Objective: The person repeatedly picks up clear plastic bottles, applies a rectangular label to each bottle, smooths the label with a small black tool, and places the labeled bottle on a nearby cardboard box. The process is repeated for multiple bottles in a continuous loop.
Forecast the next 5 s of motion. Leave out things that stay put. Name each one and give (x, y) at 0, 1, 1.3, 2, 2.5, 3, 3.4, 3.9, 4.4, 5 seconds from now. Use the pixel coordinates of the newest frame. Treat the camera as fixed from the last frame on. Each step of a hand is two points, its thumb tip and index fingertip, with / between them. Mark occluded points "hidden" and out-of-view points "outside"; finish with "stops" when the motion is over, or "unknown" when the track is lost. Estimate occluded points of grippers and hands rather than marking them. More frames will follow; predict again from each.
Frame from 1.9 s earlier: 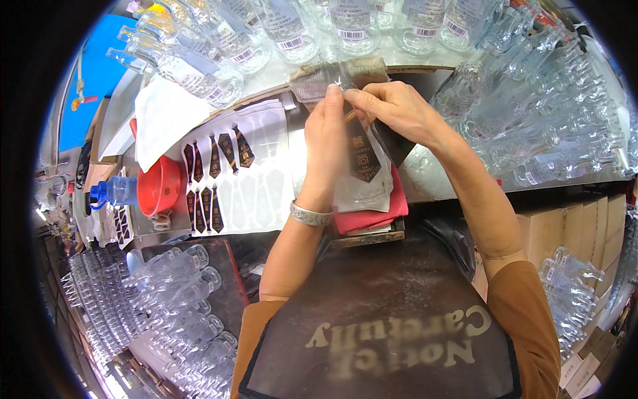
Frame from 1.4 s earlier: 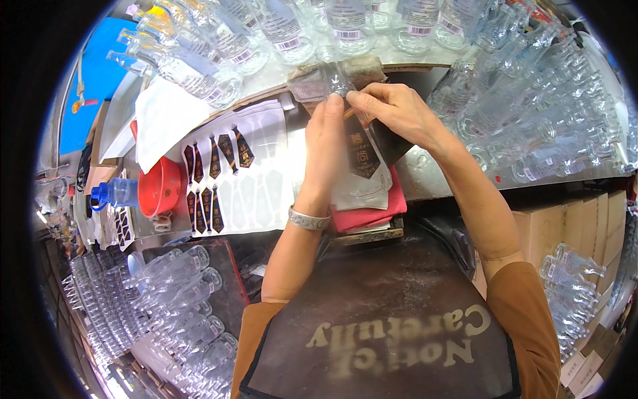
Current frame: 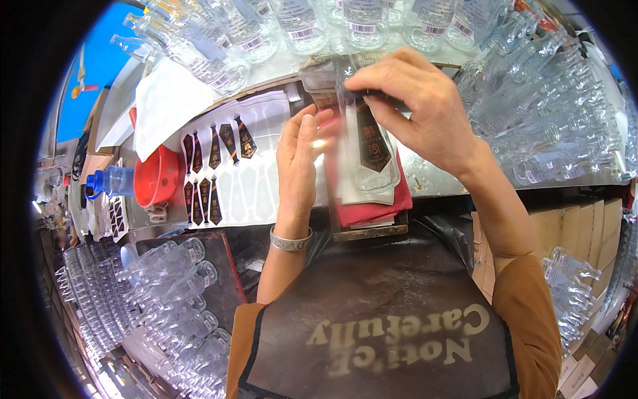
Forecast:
small black squeegee: (384, 98) (413, 193) (379, 66) (405, 192) (421, 183) (437, 185) (425, 179) stops
white paper cover sheet: (167, 105) (167, 105) (167, 105) (167, 105) (167, 105) (167, 105) (164, 98) (163, 98) (166, 92) (168, 93)
left hand: (304, 117)/(312, 109) (364, 185)/(319, 126) (375, 196)/(323, 126) (387, 186)/(340, 126) (371, 192)/(338, 139) (216, 107)/(206, 98) (206, 101)/(205, 101) (207, 96)/(206, 101) (169, 84)/(174, 84) (190, 94)/(192, 96)
right hand: (373, 109)/(354, 97) (414, 191)/(401, 178) (378, 87)/(367, 71) (419, 187)/(403, 175) (406, 168)/(401, 150) (423, 139)/(423, 125) (414, 123)/(414, 110) (414, 125)/(415, 112) (414, 129)/(415, 114) (417, 130)/(417, 114)

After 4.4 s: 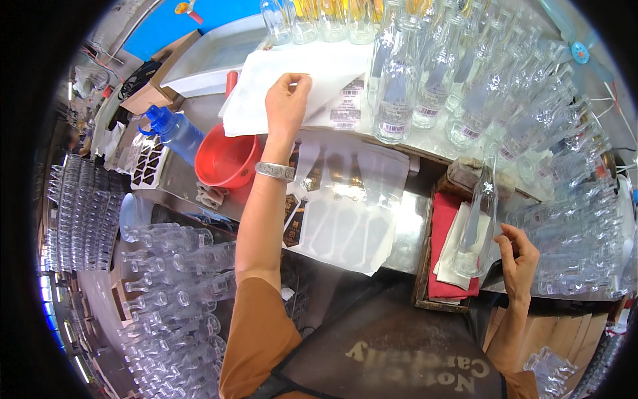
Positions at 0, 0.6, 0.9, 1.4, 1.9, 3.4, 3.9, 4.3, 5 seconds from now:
small black squeegee: (494, 276) (493, 274) (493, 274) (493, 274) (492, 275) hidden (316, 123) (316, 124) (316, 118)
left hand: (308, 79)/(307, 81) (319, 103)/(316, 105) (289, 87)/(291, 90) (312, 90)/(307, 92) (282, 61)/(278, 65) (279, 106)/(276, 95) (270, 131)/(244, 118) (279, 129)/(248, 113) (262, 132)/(226, 123)
right hand: (501, 238)/(504, 227) (501, 239)/(504, 227) (501, 239)/(504, 228) (500, 238)/(503, 227) (500, 238)/(503, 228) (306, 121)/(301, 102) (292, 106)/(295, 101) (290, 106)/(295, 102) (289, 101)/(297, 97)

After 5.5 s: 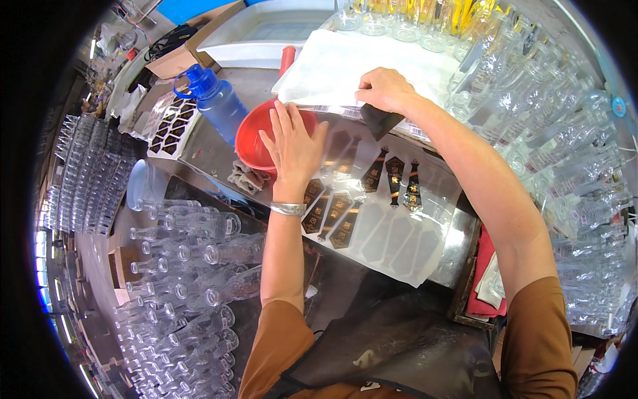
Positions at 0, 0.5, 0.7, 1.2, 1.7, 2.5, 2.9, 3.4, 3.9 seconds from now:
small black squeegee: (380, 119) (383, 104) (387, 86) (384, 90) (393, 117) hidden hidden hidden (497, 270)
white paper cover sheet: (365, 70) (362, 64) (360, 61) (365, 56) (375, 41) (358, 41) (382, 34) (387, 2) outside
clear barcode label: hidden hidden hidden hidden hidden (346, 32) (370, 26) outside outside
left hand: (324, 124)/(288, 104) (325, 127)/(299, 101) (349, 126)/(347, 105) (350, 90)/(350, 88) (355, 42)/(354, 39) (337, 18)/(332, 20) (364, 7)/(359, 5) outside outside
right hand: (358, 97)/(362, 95) (360, 78)/(361, 75) (364, 58)/(365, 56) (368, 58)/(368, 58) (371, 72)/(372, 67) (443, 259)/(444, 251) (458, 253)/(461, 248) (461, 249)/(472, 243) (478, 238)/(487, 230)

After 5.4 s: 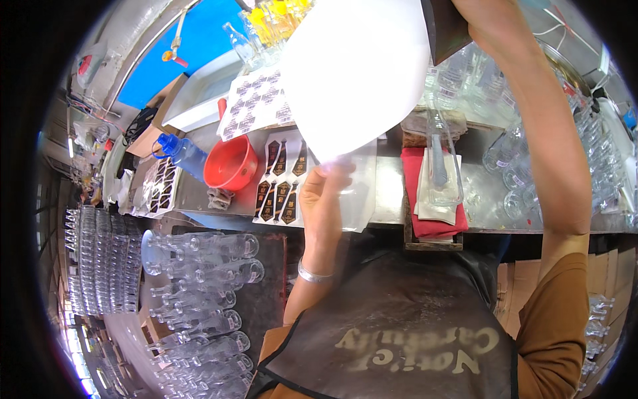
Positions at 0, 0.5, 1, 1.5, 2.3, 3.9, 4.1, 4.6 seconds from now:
small black squeegee: (446, 30) (472, 93) (487, 154) (493, 204) (498, 225) (460, 221) (463, 218) (465, 220)
clear barcode label: (337, 164) (382, 155) (433, 155) (447, 172) (460, 183) (441, 171) stops
left hand: (334, 169)/(339, 160) (370, 163)/(371, 158) (406, 165)/(410, 154) (419, 179)/(425, 167) (443, 181)/(448, 170) (434, 175)/(433, 149) stops

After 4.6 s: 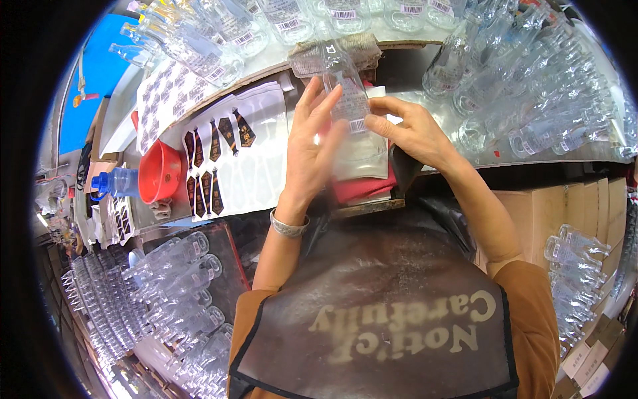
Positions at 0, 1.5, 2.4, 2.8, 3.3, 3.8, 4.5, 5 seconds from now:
clear glass bottle with tie decal: (351, 110) (353, 112) (353, 106) (343, 101) (346, 108) (348, 104) (337, 113) (338, 107)
small black squeegee: (405, 168) (358, 69) (357, 77) (353, 158) (369, 65) (378, 100) (387, 145) (394, 146)
clear barcode label: (354, 113) (349, 113) (349, 113) (349, 113) (349, 113) (349, 113) (337, 121) (335, 123)
left hand: (345, 122)/(336, 87) (361, 155)/(319, 96) (362, 165)/(295, 118) (346, 169)/(315, 111) (349, 169)/(328, 114) (355, 166)/(328, 112) (348, 171)/(315, 114) (346, 151)/(318, 107)
right hand: (367, 121)/(370, 105) (359, 69)/(339, 44) (348, 88)/(341, 79) (375, 160)/(362, 148) (374, 66)/(371, 47) (365, 161)/(353, 150) (351, 98)/(350, 101) (360, 108)/(348, 101)

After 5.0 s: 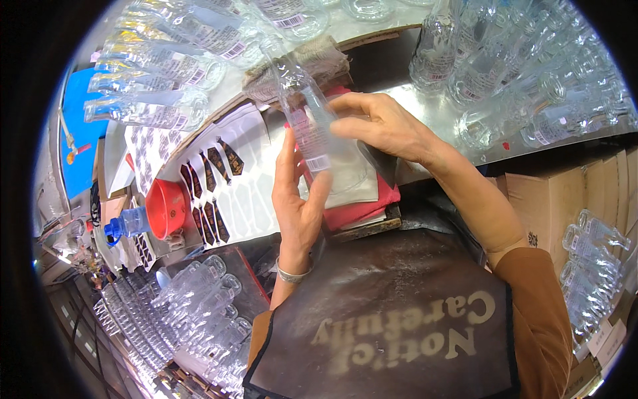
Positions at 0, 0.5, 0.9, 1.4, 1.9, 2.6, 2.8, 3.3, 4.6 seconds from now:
clear glass bottle with tie decal: (311, 130) (312, 126) (327, 125) (321, 124) (321, 124) (321, 124) (321, 124) (322, 130) (326, 134)
small black squeegee: (382, 162) (380, 157) (389, 142) (437, 136) (436, 140) (424, 152) (422, 159) (384, 163) (392, 176)
clear barcode label: (313, 146) (315, 140) (332, 130) (234, 143) (250, 140) stops
clear barcode label: hidden hidden (179, 126) (179, 126) (177, 128) (228, 131) (287, 104) (321, 128) (331, 135)
left hand: (330, 175)/(292, 131) (332, 152)/(294, 122) (327, 134)/(314, 134) (239, 147)/(240, 151) (206, 142)/(183, 135) (236, 155)/(228, 130) (336, 170)/(295, 122) (318, 147)/(297, 108) (324, 151)/(306, 113)
right hand: (334, 129)/(324, 116) (323, 125)/(335, 102) (332, 118)/(348, 90) (402, 86)/(396, 84) (405, 92)/(397, 91) (392, 108)/(384, 102) (388, 116)/(378, 107) (335, 118)/(342, 95) (342, 138)/(345, 110)

